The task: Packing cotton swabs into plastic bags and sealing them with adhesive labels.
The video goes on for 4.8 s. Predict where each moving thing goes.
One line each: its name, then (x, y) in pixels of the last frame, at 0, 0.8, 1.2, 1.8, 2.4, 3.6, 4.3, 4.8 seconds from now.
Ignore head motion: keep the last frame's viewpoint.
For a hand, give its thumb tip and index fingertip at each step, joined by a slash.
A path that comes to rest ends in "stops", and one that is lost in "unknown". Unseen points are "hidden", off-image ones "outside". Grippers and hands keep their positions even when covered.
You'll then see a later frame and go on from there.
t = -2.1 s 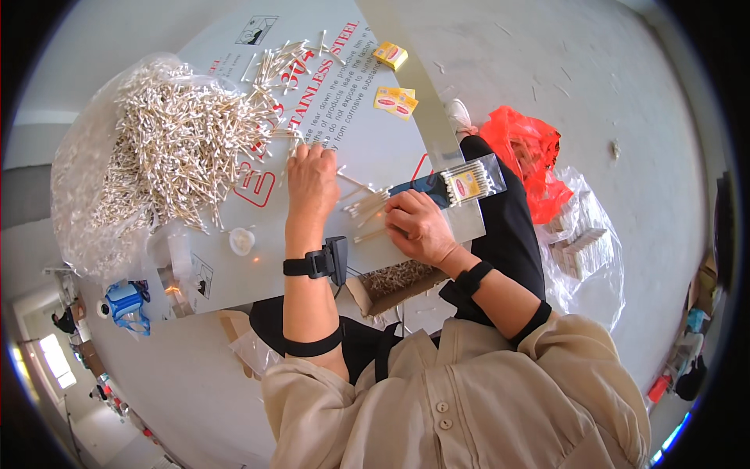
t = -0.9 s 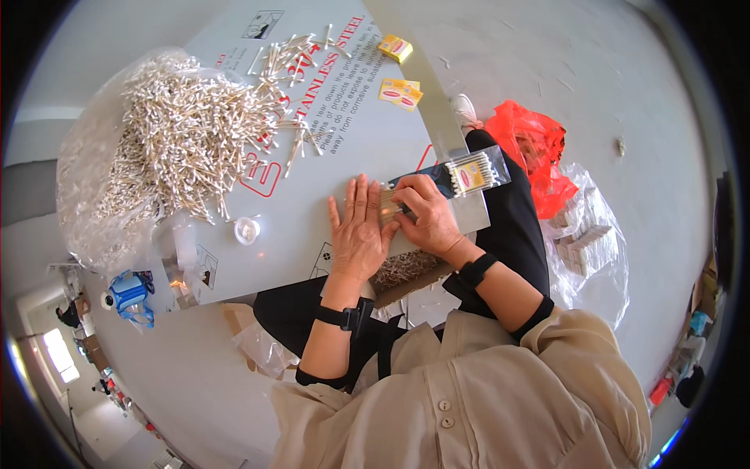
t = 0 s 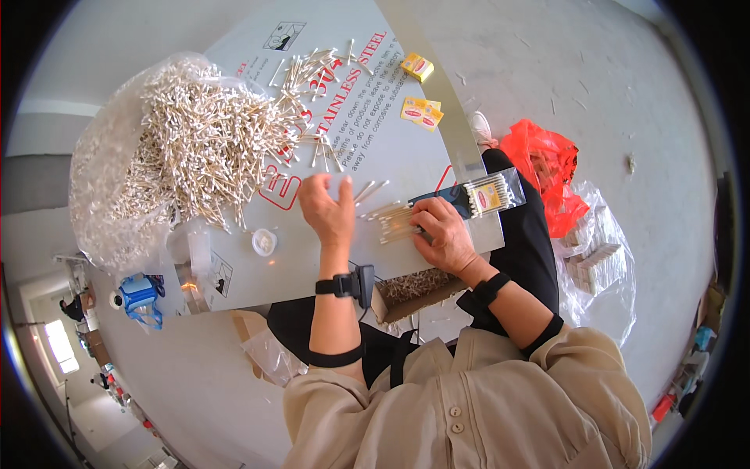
row of cotton swabs: (395, 220) (396, 220) (397, 222) (394, 218) (397, 219) (417, 213) stops
left hand: (350, 179)/(334, 179) (348, 175)/(339, 177) (340, 174)/(335, 175) (380, 208)/(367, 186) (392, 224)/(362, 190) (425, 240)/(405, 198) (413, 234)/(400, 200) (398, 213)/(401, 212)
right hand: (421, 234)/(419, 224) (421, 236)/(422, 228) (421, 236)/(422, 229) (417, 233)/(417, 229) (428, 222)/(426, 209) (425, 169)/(412, 159) (420, 178)/(414, 167) (433, 207)/(435, 201)

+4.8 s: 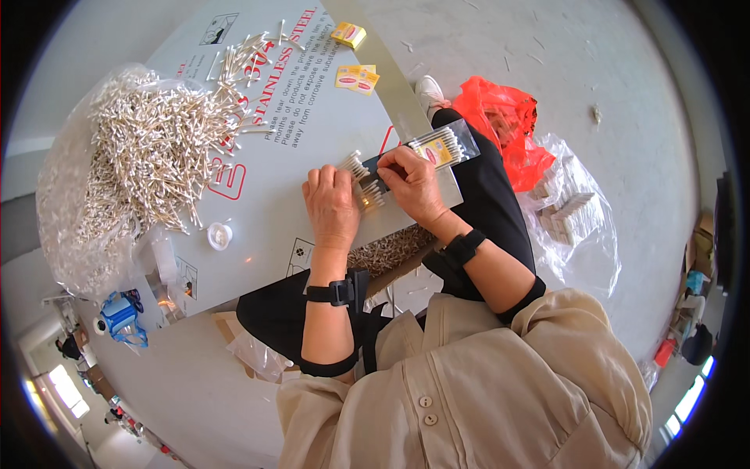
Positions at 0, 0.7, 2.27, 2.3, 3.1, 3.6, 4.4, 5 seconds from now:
left hand: (348, 185)/(350, 183) (351, 196)/(353, 194) (344, 201)/(342, 194) (349, 202)/(347, 196) (363, 213)/(362, 206) (391, 225)/(363, 181) (322, 169)/(304, 147) (361, 207)/(317, 175)
right hand: (382, 173)/(384, 166) (389, 181)/(391, 180) (385, 155)/(379, 146) (387, 157)/(381, 148) (388, 163)/(384, 159) (388, 166)/(384, 159) (361, 149)/(350, 135) (393, 167)/(387, 157)

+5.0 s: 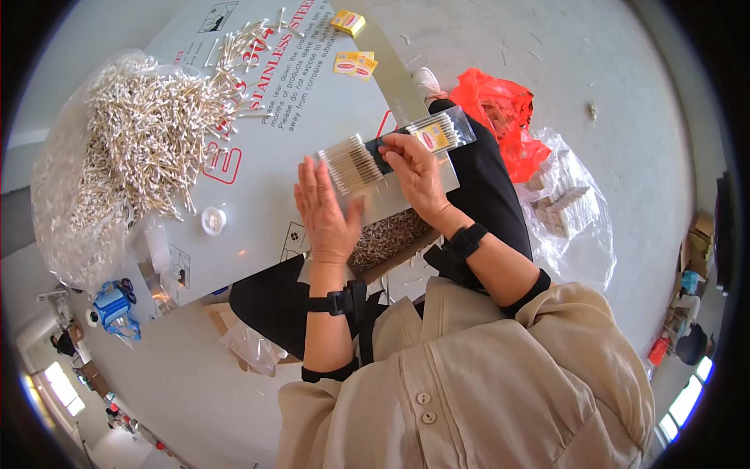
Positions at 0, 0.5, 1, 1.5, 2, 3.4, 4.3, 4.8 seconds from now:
left hand: (357, 192)/(312, 159) (329, 198)/(272, 177) (385, 193)/(341, 152) unknown
right hand: (389, 153)/(383, 142) (393, 165)/(393, 160) (389, 167)/(388, 162) (386, 175)/(384, 170) (384, 171)/(382, 166) (379, 163)/(376, 152) (376, 176)/(371, 150) (358, 144)/(359, 141)

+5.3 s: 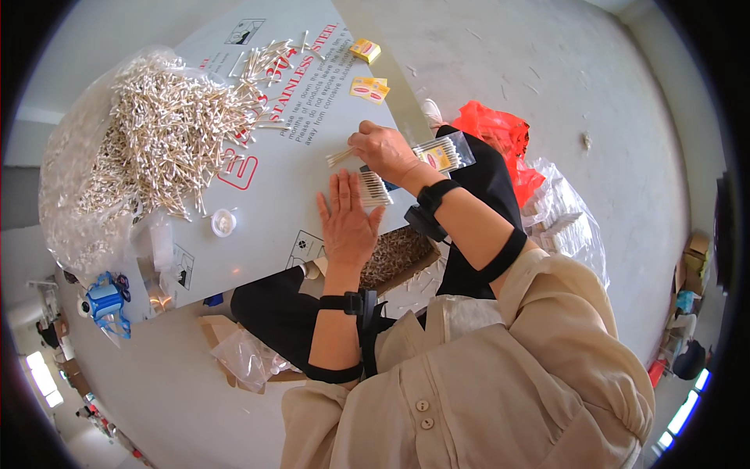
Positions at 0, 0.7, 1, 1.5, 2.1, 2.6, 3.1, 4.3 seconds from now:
row of cotton swabs: (365, 186) (368, 191) (372, 182) (395, 171) (406, 167) (414, 164) (412, 165) (423, 163)
right hand: (357, 153)/(357, 148) (380, 201)/(363, 174) (389, 193)/(372, 170) (409, 182)/(396, 157) (421, 177)/(423, 138) (426, 168)/(430, 133) (442, 138)/(432, 128) (456, 141)/(447, 130)

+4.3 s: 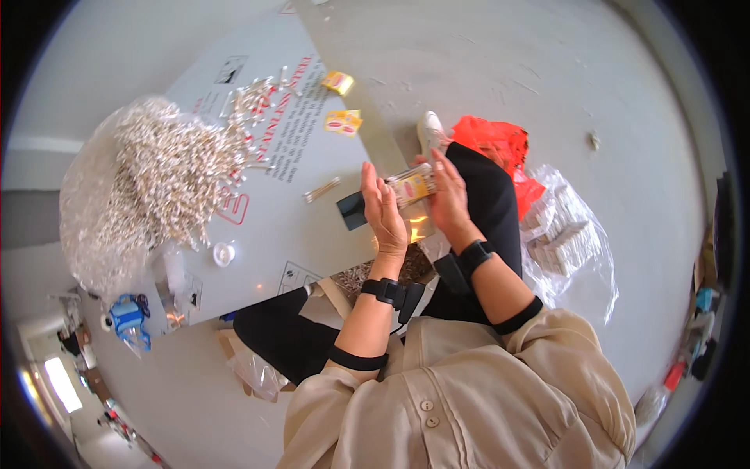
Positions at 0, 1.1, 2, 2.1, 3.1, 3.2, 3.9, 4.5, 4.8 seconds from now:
small bunch of cotton swabs: (321, 190) (325, 208) (324, 207) (324, 209) (324, 208) (324, 208) (325, 207) (321, 221) (319, 222)
loose clump of cotton swabs: hidden (215, 164) (242, 161) (243, 164) (245, 165) (244, 166) (231, 168) (242, 164) (236, 161)
left hand: (383, 185)/(365, 164) (226, 187)/(208, 184) (257, 189)/(237, 167) (257, 190)/(230, 168) (236, 185)/(234, 182) (236, 182)/(235, 175) (208, 199)/(208, 202) (269, 190)/(246, 188) (243, 181)/(232, 181)
right hand: (437, 163)/(429, 151) (343, 207)/(341, 202) stops

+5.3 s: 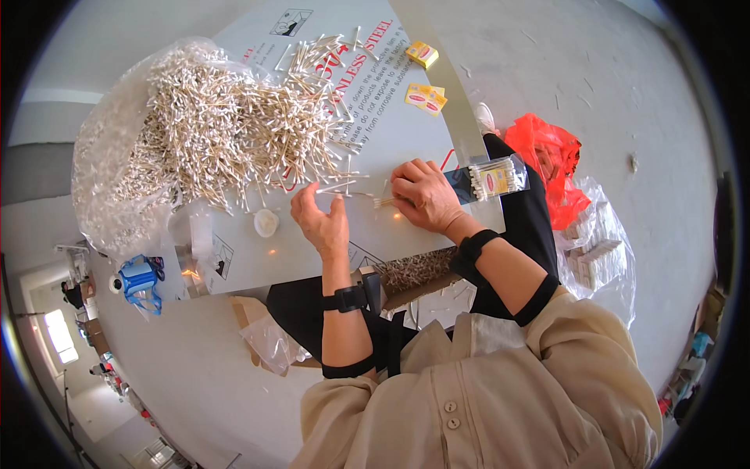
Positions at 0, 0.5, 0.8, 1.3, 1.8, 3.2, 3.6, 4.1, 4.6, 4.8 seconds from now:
left hand: (337, 196)/(317, 181) (394, 217)/(384, 213) (378, 221)/(375, 219) (341, 206)/(335, 191) (369, 200)/(367, 187) (350, 199)/(348, 195) (372, 229)/(368, 225) (375, 195)/(372, 188) (339, 181)/(334, 185) (351, 193)/(346, 195)
right hand: (400, 198)/(401, 195) (402, 200)/(405, 194) (406, 198)/(407, 191) (410, 212)/(408, 197) (410, 213)/(410, 206) stops

